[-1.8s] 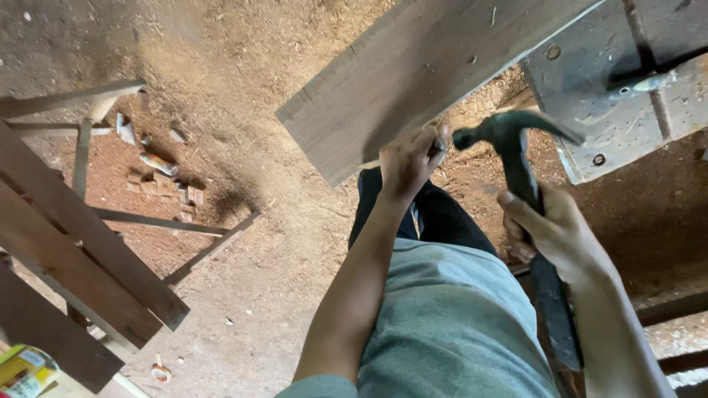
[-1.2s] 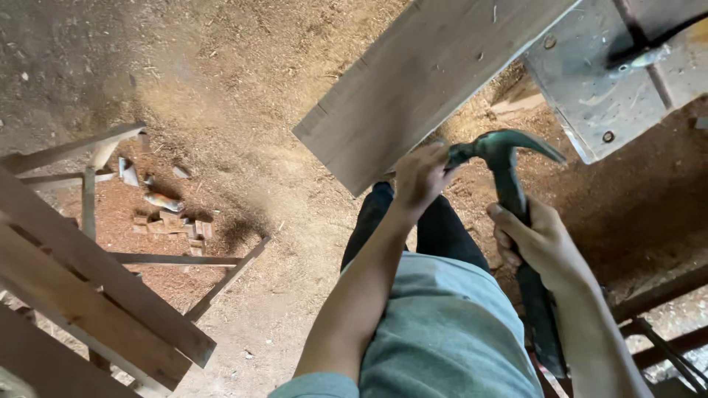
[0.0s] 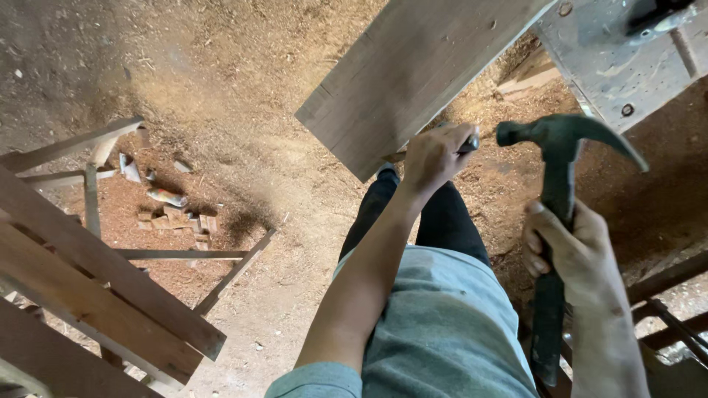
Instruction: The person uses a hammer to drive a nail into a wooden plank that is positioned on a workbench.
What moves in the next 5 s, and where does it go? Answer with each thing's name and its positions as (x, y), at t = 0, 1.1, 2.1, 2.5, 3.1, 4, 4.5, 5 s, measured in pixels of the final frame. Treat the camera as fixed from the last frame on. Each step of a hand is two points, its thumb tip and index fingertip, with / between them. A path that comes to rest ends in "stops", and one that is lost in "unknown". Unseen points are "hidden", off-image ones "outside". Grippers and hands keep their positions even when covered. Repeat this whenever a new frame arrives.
claw hammer with dark handle: (556, 208) (557, 199) (566, 185) (542, 188) (548, 185) (546, 180) (531, 169) (523, 180)
wood chisel: (465, 145) (476, 126) (477, 127) (470, 126) (457, 126) (453, 128) (450, 133) (447, 131)
left hand: (474, 143)/(473, 135) (486, 120)/(480, 123) (488, 121)/(487, 110) (482, 121)/(472, 125) (468, 124)/(461, 120) (462, 122)/(455, 115) (457, 131)/(451, 122) (454, 120)/(452, 123)
right hand: (528, 202)/(527, 216) (534, 199)/(537, 213) (543, 184)/(541, 192) (518, 184)/(530, 198) (516, 187)/(527, 196) (518, 173)/(526, 184) (496, 168)/(516, 183) (502, 179)/(516, 187)

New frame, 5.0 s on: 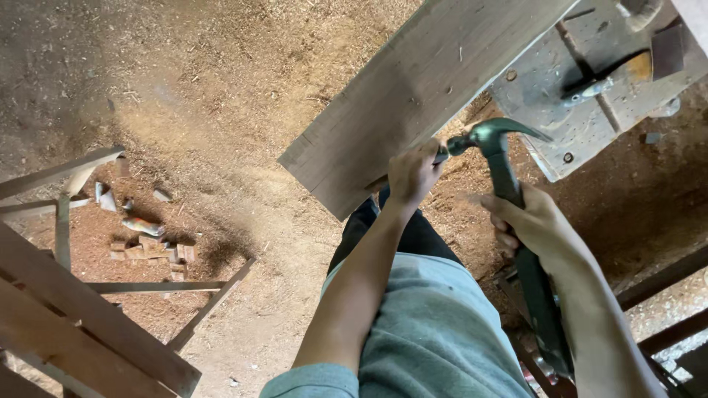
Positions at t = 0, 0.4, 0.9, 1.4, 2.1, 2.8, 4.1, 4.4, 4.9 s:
claw hammer with dark handle: (509, 201) (524, 201) (505, 200) (513, 205) (533, 196) (519, 206) (507, 220) (501, 212) (519, 219)
wood chisel: (437, 157) (438, 160) (437, 158) (431, 159) (435, 158) (429, 160) (432, 161) (434, 165) (428, 173)
left hand: (444, 148)/(442, 150) (449, 153)/(440, 152) (446, 153)/(437, 152) (442, 154)/(435, 150) (445, 157)/(435, 152) (438, 157)/(431, 154) (441, 156)/(435, 155) (443, 160)/(436, 160) (441, 166)/(433, 165)
right hand: (490, 200)/(503, 208) (493, 193)/(495, 184) (482, 197)/(491, 207) (486, 208)/(500, 212) (505, 198)/(509, 202) (492, 211)/(505, 219) (484, 230)/(497, 233) (483, 220)/(493, 224) (486, 223)/(500, 230)

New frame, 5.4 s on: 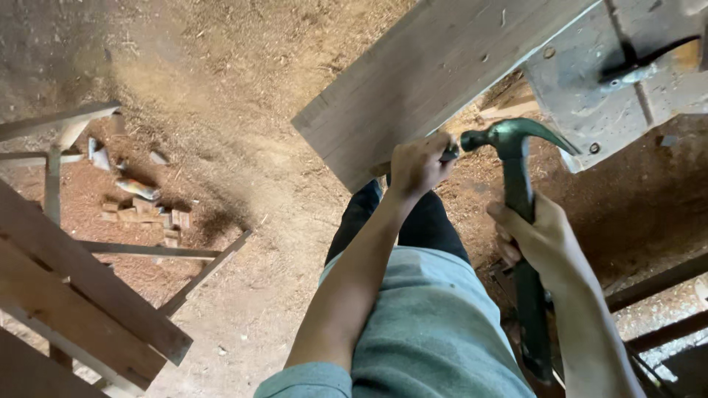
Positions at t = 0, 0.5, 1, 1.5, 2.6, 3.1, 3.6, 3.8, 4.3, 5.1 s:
claw hammer with dark handle: (519, 203) (539, 203) (545, 205) (513, 200) (533, 201) (533, 192) (496, 199) (522, 200) (501, 198) (523, 201)
wood chisel: (446, 155) (442, 154) (446, 152) (448, 149) (438, 153) (440, 153) (432, 153) stops
left hand: (459, 149)/(454, 148) (451, 149)/(442, 151) (453, 148)/(448, 143) (456, 146)/(447, 144) (450, 145)/(445, 139) (446, 151)/(440, 145) (441, 152)/(440, 139) (437, 149)/(434, 143) stops
right hand: (499, 214)/(512, 218) (504, 208)/(519, 218) (512, 202)/(525, 210) (490, 199)/(506, 209) (508, 202)/(509, 202) (500, 194)/(515, 200) (481, 204)/(491, 206) (487, 200)/(504, 211) (485, 200)/(501, 210) (498, 206)/(505, 207)

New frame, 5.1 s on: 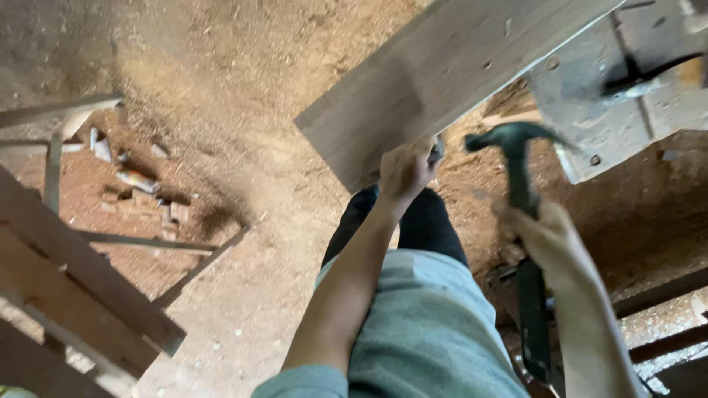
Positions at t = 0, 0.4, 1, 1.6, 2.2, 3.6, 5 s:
claw hammer with dark handle: (523, 206) (517, 209) (496, 209) (537, 200) (488, 219) (646, 276) outside
wood chisel: (431, 156) (430, 160) (430, 158) (426, 160) (422, 161) (561, 139) outside
left hand: (441, 154)/(432, 143) (438, 159)/(432, 150) (436, 159)/(429, 151) (435, 156)/(428, 152) (430, 159)/(424, 153) (573, 134)/(564, 128) outside
right hand: (498, 210)/(505, 212) (487, 209)/(503, 216) (476, 216)/(489, 220) (506, 193)/(516, 207) (463, 219)/(477, 223) (606, 273)/(620, 278) outside

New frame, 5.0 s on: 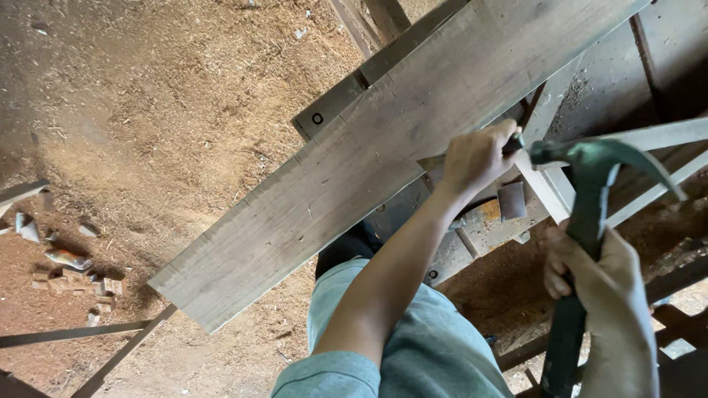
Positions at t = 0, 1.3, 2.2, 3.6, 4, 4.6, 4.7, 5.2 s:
claw hammer with dark handle: (584, 239) (584, 213) (602, 229) (590, 233) (582, 233) (609, 251) (608, 247) (580, 249)
wood chisel: (509, 145) (519, 142) (534, 155) (521, 161) (517, 165) (534, 170) (535, 168) (515, 174)
left hand: (517, 145)/(511, 142) (526, 142)/(523, 139) (547, 157)/(535, 154) (530, 155)/(520, 160) (525, 163)/(518, 162) (543, 167)/(546, 160) (545, 165)/(549, 155) (533, 172)/(520, 169)
right hand: (549, 234)/(559, 244) (550, 206)/(563, 215) (573, 234)/(580, 239) (565, 230)/(571, 237) (556, 229)/(562, 239) (584, 248)/(581, 251) (582, 241)/(581, 243) (559, 250)/(561, 253)

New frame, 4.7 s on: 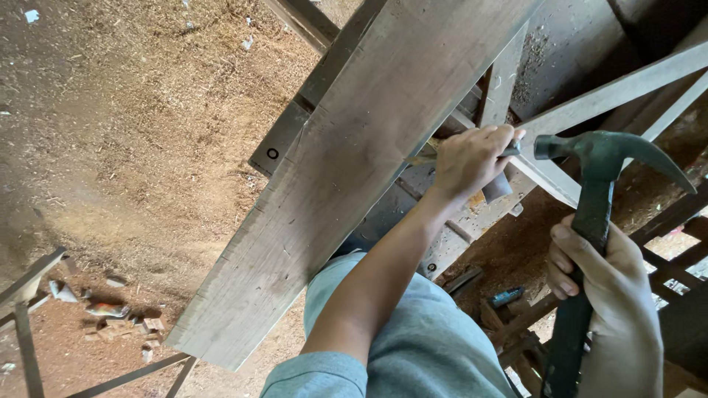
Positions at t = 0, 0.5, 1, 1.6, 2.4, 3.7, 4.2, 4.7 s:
claw hammer with dark handle: (589, 232) (562, 236) (586, 243) (589, 239) (551, 236) (626, 241) (579, 216) (557, 214)
wood chisel: (507, 149) (486, 161) (505, 153) (492, 162) (484, 158) (492, 158) (492, 140) (480, 134)
left hand: (516, 145)/(518, 133) (504, 155)/(490, 155) (521, 145)/(513, 143) (506, 152)/(490, 156) (501, 153)/(494, 152) (506, 147)/(489, 154) (504, 130)/(492, 132) (491, 127)/(481, 131)
right hand: (560, 230)/(561, 230) (540, 241)/(543, 243) (557, 249)/(558, 253) (547, 238)/(555, 244) (530, 237)/(536, 241) (585, 234)/(586, 235) (548, 210)/(556, 217) (529, 208)/(539, 216)

